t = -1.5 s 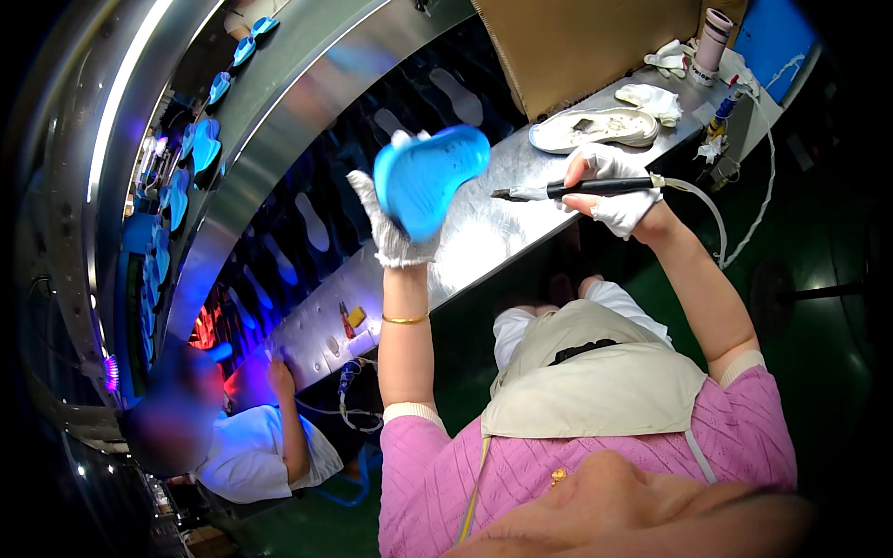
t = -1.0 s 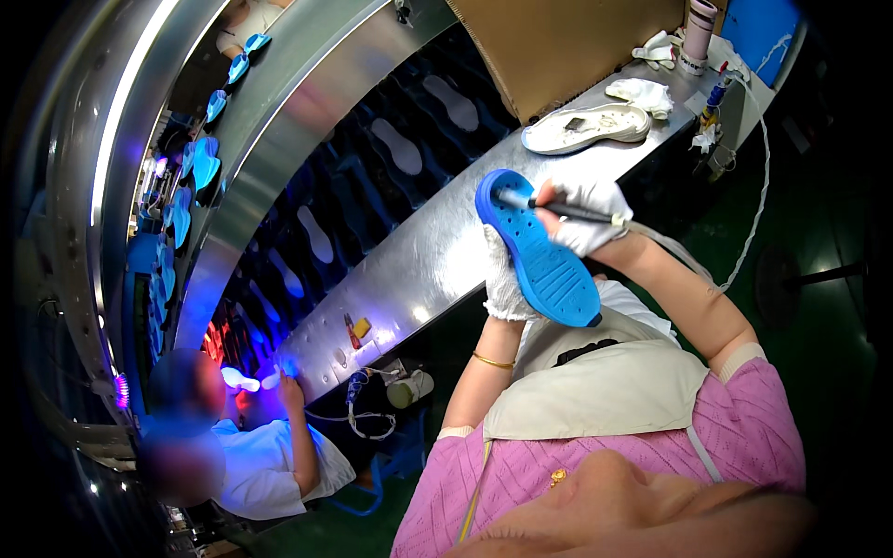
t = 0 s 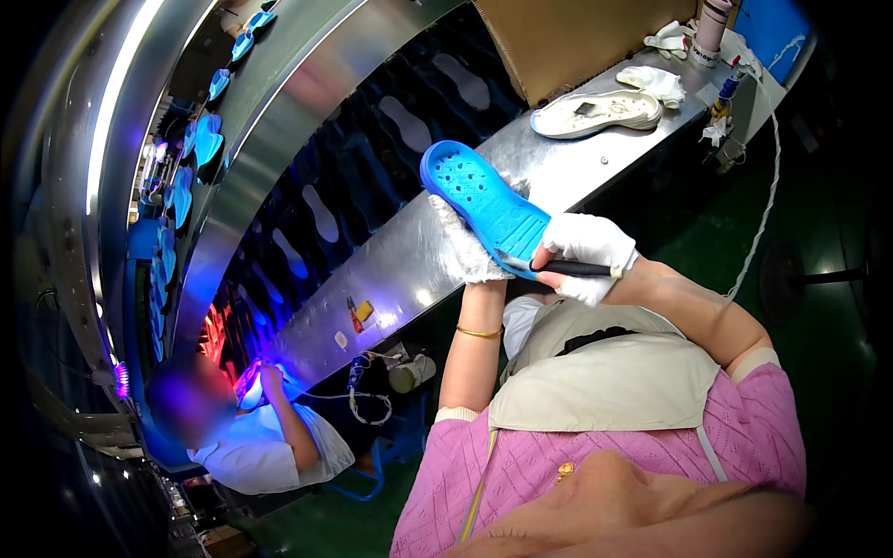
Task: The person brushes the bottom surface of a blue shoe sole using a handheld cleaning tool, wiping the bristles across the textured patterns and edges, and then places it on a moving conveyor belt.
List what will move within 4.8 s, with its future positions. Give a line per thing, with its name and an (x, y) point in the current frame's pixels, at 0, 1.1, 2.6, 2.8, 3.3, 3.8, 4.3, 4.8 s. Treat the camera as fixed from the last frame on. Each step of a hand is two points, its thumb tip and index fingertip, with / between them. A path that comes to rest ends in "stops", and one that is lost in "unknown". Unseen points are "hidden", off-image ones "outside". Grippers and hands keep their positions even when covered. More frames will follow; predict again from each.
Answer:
blue shoe sole: (488, 209) (466, 168) (537, 184) (535, 187) (519, 197) (492, 184) (287, 5) (289, 1)
black-handled brush with hose: (561, 266) (561, 253) (579, 219) (584, 200) (573, 193) (588, 159) (621, 152) (593, 169)
left hand: (436, 203)/(476, 174) (427, 204)/(465, 160) (500, 165)/(523, 171) (499, 160)/(532, 169) (478, 183)/(534, 180) (443, 193)/(493, 170) (248, 31)/outside (220, 156)/(208, 160)
right hand: (550, 269)/(546, 257) (550, 258)/(549, 254) (576, 240)/(571, 233) (577, 232)/(574, 217) (564, 206)/(563, 192) (582, 164)/(579, 159) (597, 172)/(606, 156) (577, 185)/(582, 171)

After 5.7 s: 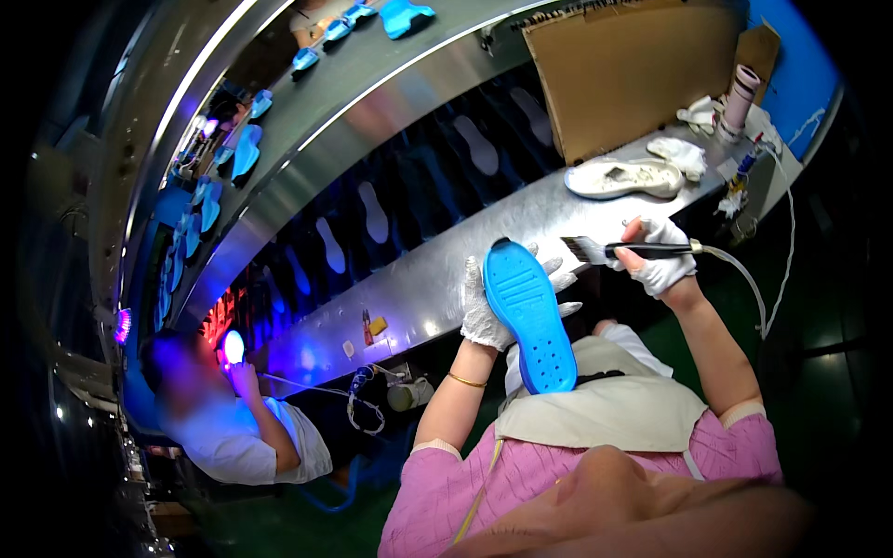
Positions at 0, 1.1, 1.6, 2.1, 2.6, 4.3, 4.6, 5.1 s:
blue shoe sole: (530, 315) (542, 294) (545, 280) (490, 234) (481, 214) (523, 255) (557, 275) (533, 257)
black-handled brush with hose: (631, 250) (570, 299) (603, 297) (580, 295) (594, 262) (605, 239) (586, 274) (575, 283)
left hand: (468, 257)/(538, 246) (479, 250)/(540, 235) (502, 272)/(556, 259) (451, 248)/(505, 202) (431, 247)/(503, 187) (487, 230)/(529, 226) (517, 250)/(560, 239) (493, 236)/(535, 222)
right hand: (613, 256)/(620, 247) (562, 304)/(564, 296) (587, 298)/(589, 294) (568, 297)/(570, 291) (581, 278)/(581, 273) (590, 249)/(595, 238) (573, 270)/(573, 264) (568, 287)/(564, 281)

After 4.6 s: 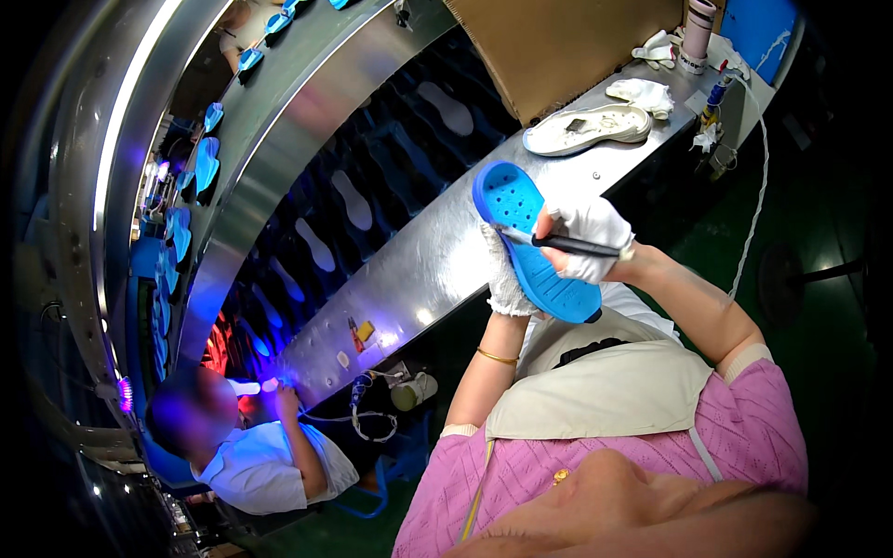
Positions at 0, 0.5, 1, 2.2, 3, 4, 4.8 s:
blue shoe sole: (533, 244) (504, 230) (483, 222) (462, 181) (528, 199) (527, 215) (496, 216)
black-handled brush with hose: (561, 243) (551, 254) (565, 244) (555, 247) (561, 253) (591, 174) (575, 218)
left hand: (485, 227)/(529, 206) (457, 219)/(498, 194) (430, 217)/(474, 186) (415, 215)/(460, 174) (473, 180)/(509, 184) (478, 211)/(547, 206) (450, 232)/(503, 212)
right hand: (547, 240)/(545, 235) (544, 259)/(539, 255) (547, 264)/(545, 257) (540, 265)/(539, 260) (555, 278)/(547, 272) (573, 185)/(576, 182) (578, 222)/(569, 221)

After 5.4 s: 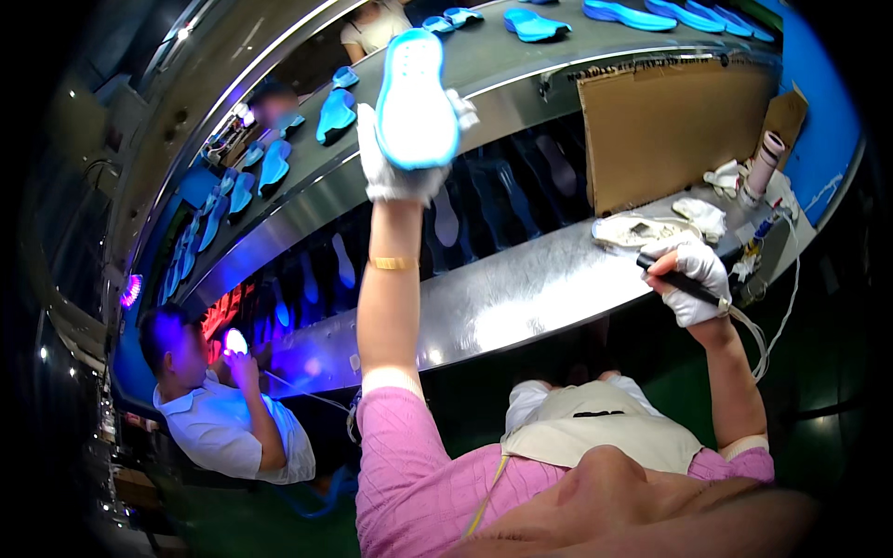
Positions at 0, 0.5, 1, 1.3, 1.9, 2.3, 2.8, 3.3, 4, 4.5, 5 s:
blue shoe sole: (416, 102) (408, 76) stops
blue shoe sole: (335, 116) (335, 116) (335, 120) (318, 148) (536, 360) (558, 348) (579, 335) (556, 337) (533, 290) (510, 257) (562, 253)
black-handled brush with hose: (670, 276) (654, 275) (634, 295) (633, 319) (636, 327) (622, 307) (615, 306) (587, 359) (598, 347) (602, 331) (611, 326)
left hand: (367, 108)/(431, 83) (352, 106)/(346, 92) (354, 145)/(338, 134) (272, 184)/(278, 168) (489, 293)/(545, 293) (500, 301)/(570, 292) (522, 301)/(568, 282) (506, 294)/(554, 284) (491, 292)/(547, 266) (462, 280)/(527, 227) (524, 251)/(577, 242)
right hand: (651, 283)/(656, 276) (637, 284)/(644, 276) (622, 303)/(624, 295) (628, 328)/(624, 306) (621, 336)/(626, 323) (602, 309)/(610, 301) (593, 310)/(600, 294) (576, 363)/(576, 352) (587, 351)/(589, 341) (590, 337)/(596, 333) (597, 344)/(598, 337)

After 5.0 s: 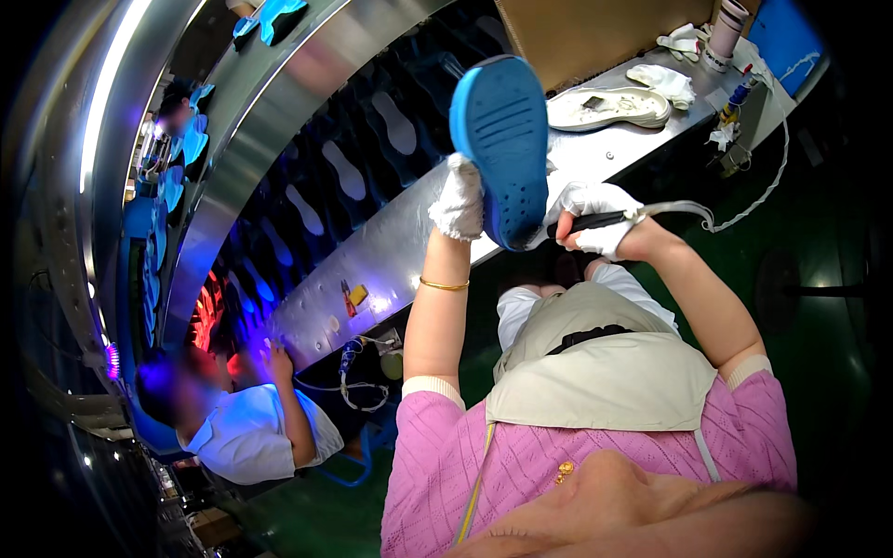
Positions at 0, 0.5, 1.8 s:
blue shoe sole: (502, 151) (512, 168) (547, 222)
left hand: (453, 160)/(521, 132) (497, 124)/(527, 145) (502, 202)/(543, 188)
right hand: (571, 245)/(570, 237) (569, 236)/(564, 233) (557, 207)/(558, 197)

